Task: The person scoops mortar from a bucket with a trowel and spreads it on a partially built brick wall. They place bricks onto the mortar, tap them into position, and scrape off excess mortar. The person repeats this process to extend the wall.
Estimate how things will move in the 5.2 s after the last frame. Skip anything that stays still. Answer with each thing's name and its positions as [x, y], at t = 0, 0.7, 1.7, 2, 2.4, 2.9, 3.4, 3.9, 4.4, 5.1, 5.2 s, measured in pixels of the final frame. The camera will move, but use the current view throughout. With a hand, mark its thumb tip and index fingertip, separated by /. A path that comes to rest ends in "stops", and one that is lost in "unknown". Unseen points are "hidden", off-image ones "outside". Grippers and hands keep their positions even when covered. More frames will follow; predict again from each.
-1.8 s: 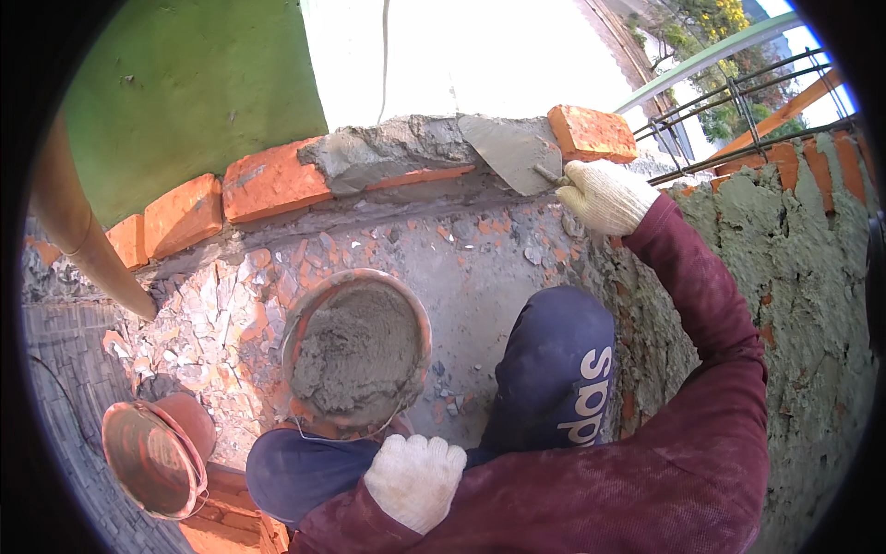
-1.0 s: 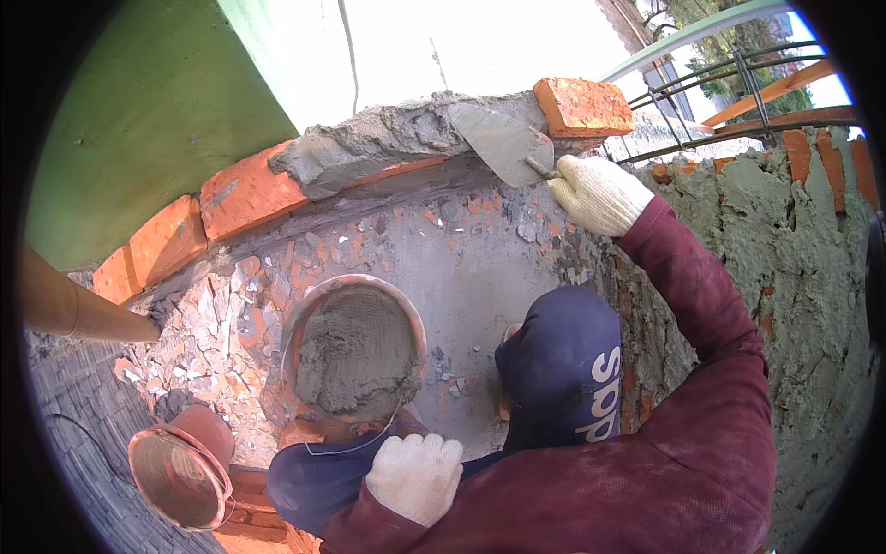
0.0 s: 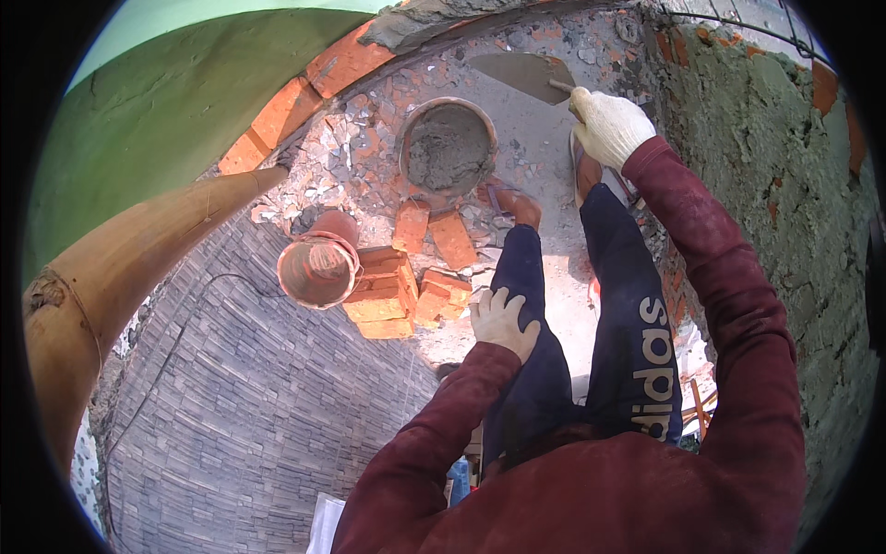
steel trowel with wooden handle: [537, 79] [462, 145] [548, 16] [568, 30] [573, 20] [539, 18] [474, 37] [471, 32] [427, 56] outside outside
left hand: [534, 325]/[521, 298] [555, 320]/[541, 302] [544, 315]/[531, 300] [545, 314]/[533, 299] [549, 312]/[536, 298] [549, 310]/[537, 296] [550, 310]/[538, 296] [552, 313]/[540, 298] [551, 314]/[541, 300] [560, 310]/[549, 298] [562, 309]/[551, 297]
right hand: [581, 124]/[581, 106] [487, 161]/[489, 158] [581, 45]/[558, 48] [585, 83]/[591, 77] [583, 60]/[590, 64] [545, 58]/[543, 66] [485, 77]/[484, 89] [482, 78]/[480, 85] [433, 97]/[443, 102] outside [592, 4]/outside

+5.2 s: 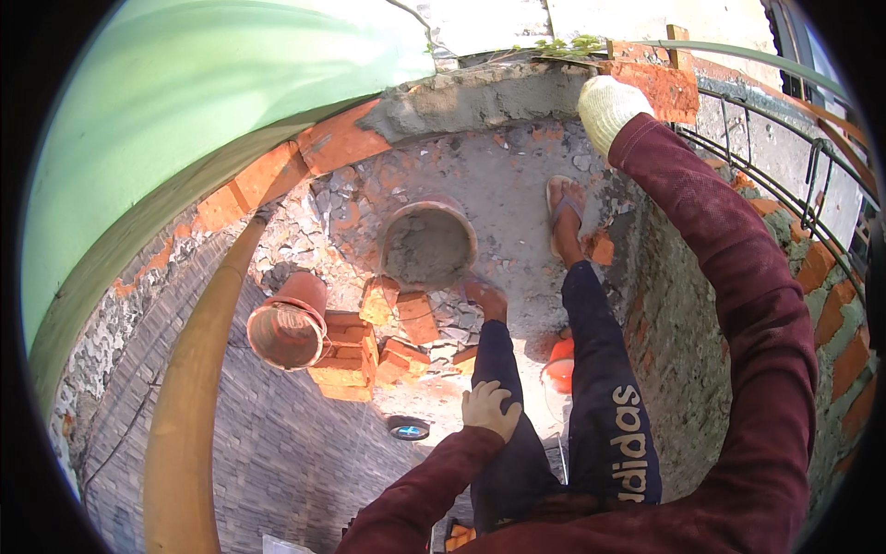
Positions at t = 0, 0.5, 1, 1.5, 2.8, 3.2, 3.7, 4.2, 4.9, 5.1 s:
steel trowel with wooden handle: [574, 62] [464, 78] [475, 155] [568, 119] [509, 251] [519, 189] [451, 218] [582, 126] [702, 154] [699, 144]
orange clay brick: [406, 356] [406, 356] [406, 356] [406, 356] [406, 356] [406, 356] [389, 359] [336, 342] [539, 93] [539, 84]
left hand: [517, 407]/[508, 394] [520, 404]/[510, 393] [523, 404]/[514, 393] [521, 407]/[513, 396] [472, 403]/[463, 387] [448, 334]/[406, 330] [463, 282]/[427, 274] [373, 353]/[330, 339] [508, 119]/[542, 55] [510, 114]/[534, 47]
right hand: [604, 126]/[603, 114] [487, 145]/[485, 135] [530, 206]/[530, 188] [597, 156]/[605, 145] [514, 255]/[510, 244] [544, 200]/[516, 182] [520, 193]/[493, 187] [592, 204]/[585, 177] [665, 205]/[666, 179] [664, 199]/[663, 173]

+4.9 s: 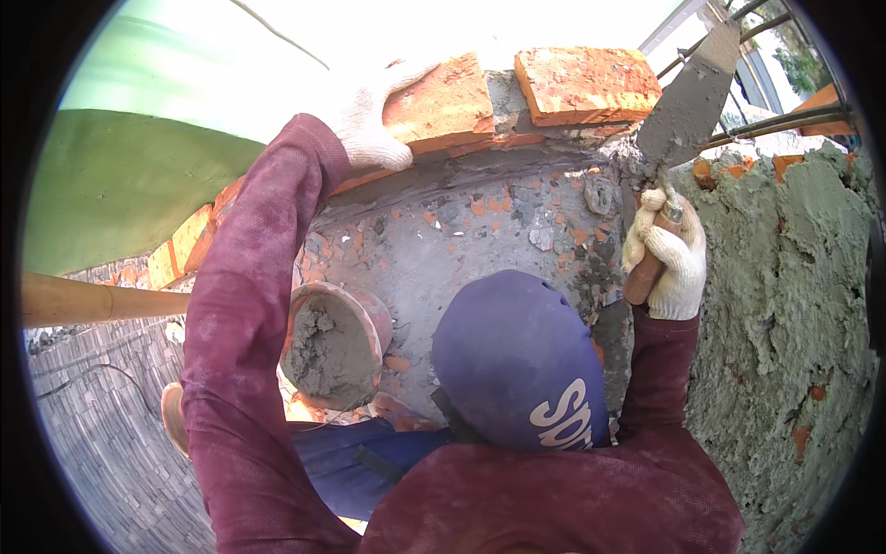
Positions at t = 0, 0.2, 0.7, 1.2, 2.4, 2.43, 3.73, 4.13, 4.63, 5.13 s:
steel trowel with wooden handle: [681, 122] [672, 112] [597, 53] [490, 21] [455, 45] [451, 51] [628, 149] [510, 31] [310, 75] [275, 318]
orange clay brick: [432, 108] [441, 105] [446, 104] [411, 111] [430, 108] [429, 109] [420, 109] [420, 105] [394, 112] [372, 127]
left hand: [397, 150]/[430, 60] [404, 148]/[430, 64] [415, 149]/[438, 68] [369, 162]/[348, 89] [372, 159]/[342, 104] [371, 158]/[342, 104] [466, 180]/[468, 114] [526, 176]/[497, 104] [514, 179]/[493, 121] [277, 379]/[229, 347]
right hand: [654, 231]/[646, 196] [651, 220]/[639, 189] [600, 172]/[611, 127] [532, 105]/[528, 48] [520, 136]/[511, 90] [522, 136]/[513, 91] [645, 229]/[653, 204] [540, 30]/[538, 22] [370, 38]/[364, 33] [315, 282]/[290, 279]

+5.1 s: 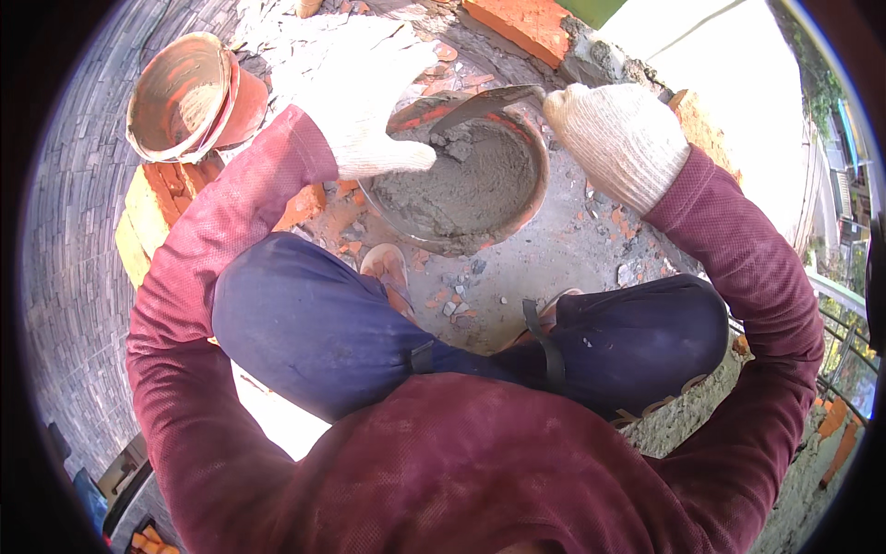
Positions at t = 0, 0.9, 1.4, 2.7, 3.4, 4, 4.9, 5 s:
steel trowel with wooden handle: [494, 101] [493, 166] [537, 202] [609, 17] [628, 92] [555, 163] [532, 174] [534, 149]
bucket of mortar: [454, 173] [477, 174] [504, 176] [488, 174] [497, 170] [515, 178] [480, 172] [472, 172]
left hand: [424, 140]/[433, 57] [399, 131]/[410, 132] [452, 144]/[455, 147] [398, 142]/[415, 150] [424, 135]/[433, 146] [461, 140]/[465, 144] [381, 138]/[409, 147] [372, 139]/[399, 149]
right hand: [586, 140]/[576, 111] [576, 201]/[568, 183] [585, 261]/[586, 254] [640, 92]/[651, 85] [686, 180]/[688, 174] [630, 217]/[618, 199] [605, 240]/[590, 225] [611, 222]/[597, 209]

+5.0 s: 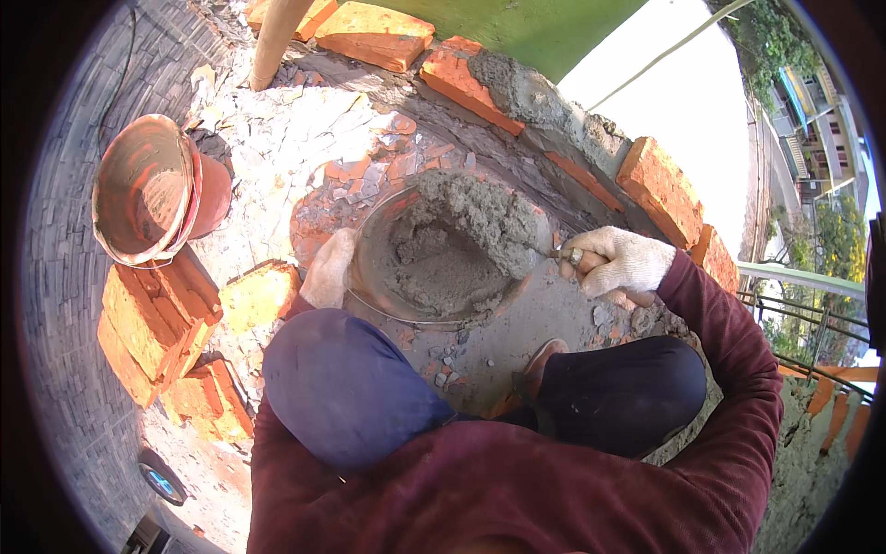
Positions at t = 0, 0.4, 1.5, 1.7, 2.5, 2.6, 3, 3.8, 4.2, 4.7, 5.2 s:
steel trowel with wooden handle: [505, 230] [528, 29] [567, 44] [514, 60] [581, 149] [601, 165] [605, 220] [538, 205] [509, 256] [515, 170] [499, 16]
bucket of mortar: [443, 249] [445, 248] [445, 248] [445, 248] [445, 248] [445, 248] [445, 248] [477, 246] [483, 251] [445, 247] [448, 246]
left hand: [343, 233]/[370, 236] [261, 219]/[296, 200] [350, 245]/[370, 239] [352, 242]/[372, 238] [354, 235]/[373, 233] [356, 235]/[375, 232] [379, 226]/[382, 240] [413, 219]/[415, 233] [433, 226]/[431, 237] [352, 224]/[379, 235] [361, 238]/[379, 243]
right hand: [586, 291]/[571, 278] [581, 105]/[585, 95] [598, 107]/[606, 94] [568, 107]/[579, 92] [627, 199]/[633, 195] [645, 222]/[651, 215] [657, 282]/[661, 264] [603, 254]/[598, 235] [554, 294]/[552, 285] [584, 239]/[574, 221] [552, 65]/[560, 68]

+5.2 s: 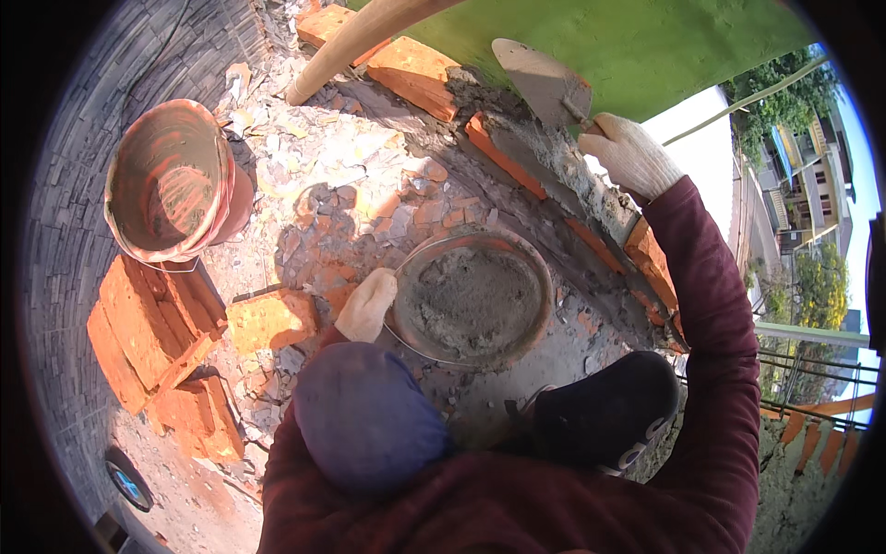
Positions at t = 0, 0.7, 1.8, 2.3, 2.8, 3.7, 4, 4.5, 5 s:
steel trowel with wooden handle: [551, 87] [522, 94] [590, 169] [573, 172] [666, 206] [515, 294] [541, 294] [585, 108] [597, 178]
bucket of mortar: [472, 298] [472, 298] [472, 298] [472, 298] [472, 298] [506, 302] [493, 297] [478, 297] [478, 297]
left hand: [388, 276]/[402, 283] [399, 271]/[408, 277] [394, 273]/[403, 277] [390, 270]/[399, 278] [326, 291]/[329, 274] [447, 296]/[456, 270] [416, 285]/[430, 262] [342, 290]/[339, 262] [227, 327]/[191, 281]
right hand: [590, 142]/[594, 144] [564, 102]/[573, 121] [625, 191]/[624, 210] [615, 207]/[618, 229] [710, 257]/[705, 251] [571, 327]/[569, 324] [600, 337]/[586, 327] [607, 175]/[616, 172] [644, 190]/[643, 208]

